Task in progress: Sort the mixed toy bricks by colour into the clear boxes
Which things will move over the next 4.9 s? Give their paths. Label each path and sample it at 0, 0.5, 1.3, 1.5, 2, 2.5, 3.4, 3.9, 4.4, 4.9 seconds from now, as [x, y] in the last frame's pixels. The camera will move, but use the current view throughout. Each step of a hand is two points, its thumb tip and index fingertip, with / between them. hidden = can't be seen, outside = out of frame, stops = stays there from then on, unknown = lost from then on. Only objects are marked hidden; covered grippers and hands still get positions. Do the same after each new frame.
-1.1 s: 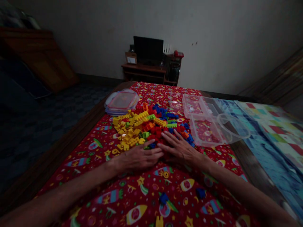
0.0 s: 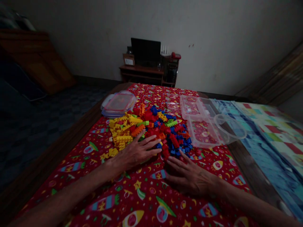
pile of mixed colourful toy bricks: [149, 132] [145, 137] [145, 141] [145, 141] [145, 142] [151, 141] [148, 145] stops
small clear plastic box: [173, 105] [173, 105] [170, 102] [163, 99] [157, 94] [156, 93] [171, 99] [172, 101] stops
left hand: [150, 152]/[161, 152] [129, 140]/[134, 128] [117, 120]/[119, 110] [112, 120]/[112, 116] [137, 120]/[132, 111] [149, 119]/[151, 109] [140, 108]/[141, 104] [154, 114]/[159, 113] [125, 122]/[127, 118] [144, 120]/[147, 110]
right hand: [178, 187]/[166, 178] [172, 134]/[172, 122] [162, 111]/[163, 106] [154, 108]/[156, 106] [150, 115]/[150, 116] [165, 97]/[162, 94] [165, 103]/[165, 103] [145, 98]/[144, 102] [134, 113]/[139, 114] [147, 115]/[142, 113]

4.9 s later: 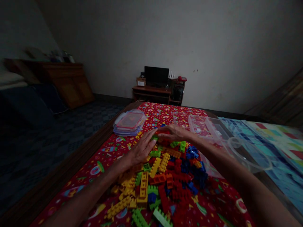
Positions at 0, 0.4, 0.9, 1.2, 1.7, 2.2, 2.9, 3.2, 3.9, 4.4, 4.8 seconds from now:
pile of mixed colourful toy bricks: [159, 173] [160, 171] [157, 161] [156, 158] [156, 166] [158, 167] [158, 166] [155, 167] [160, 168] [164, 168] [163, 163]
left hand: [155, 141]/[158, 130] [163, 192]/[175, 173] [171, 200]/[179, 198] [169, 191]/[179, 187] [127, 184]/[131, 166] [151, 162]/[146, 142] [133, 144]/[136, 131] [128, 153]/[128, 143] [164, 142]/[159, 130] [155, 166]/[161, 147] [157, 186]/[171, 179]
right hand: [158, 136]/[153, 133] [178, 152]/[171, 141] [182, 153]/[175, 144] [186, 159]/[183, 145] [187, 169]/[187, 153] [167, 169]/[168, 151] [187, 153]/[187, 141] [177, 151]/[176, 142] [171, 148]/[167, 138] [191, 157]/[185, 149] [168, 169]/[163, 156]

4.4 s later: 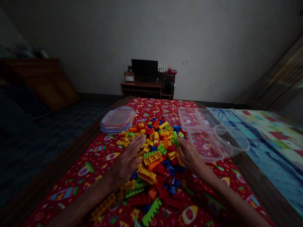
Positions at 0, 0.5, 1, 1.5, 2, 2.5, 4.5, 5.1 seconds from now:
pile of mixed colourful toy bricks: [151, 161] [152, 156] [152, 154] [148, 157] [152, 151] [151, 158] [150, 161] [150, 165]
left hand: [141, 160]/[147, 141] [147, 178]/[160, 170] [135, 171]/[146, 162] outside/[156, 214] [153, 168]/[163, 154] [153, 137]/[152, 125] [129, 146]/[128, 136] [139, 143]/[135, 128]
right hand: [178, 147]/[173, 141] [157, 161]/[152, 150] [161, 212]/[146, 199] [162, 131]/[159, 124] [166, 129]/[168, 130] [164, 136]/[161, 134] unknown

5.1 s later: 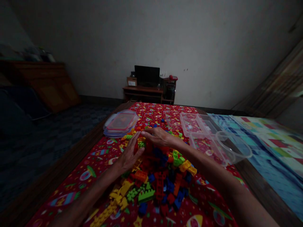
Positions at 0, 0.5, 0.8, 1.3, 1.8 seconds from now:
pile of mixed colourful toy bricks: [154, 170] [151, 168] [154, 169] [158, 165] [161, 164]
right hand: [141, 131]/[142, 134] [147, 122]/[151, 123] [146, 127]/[151, 130] [154, 131]/[160, 138] [174, 127]/[175, 135]

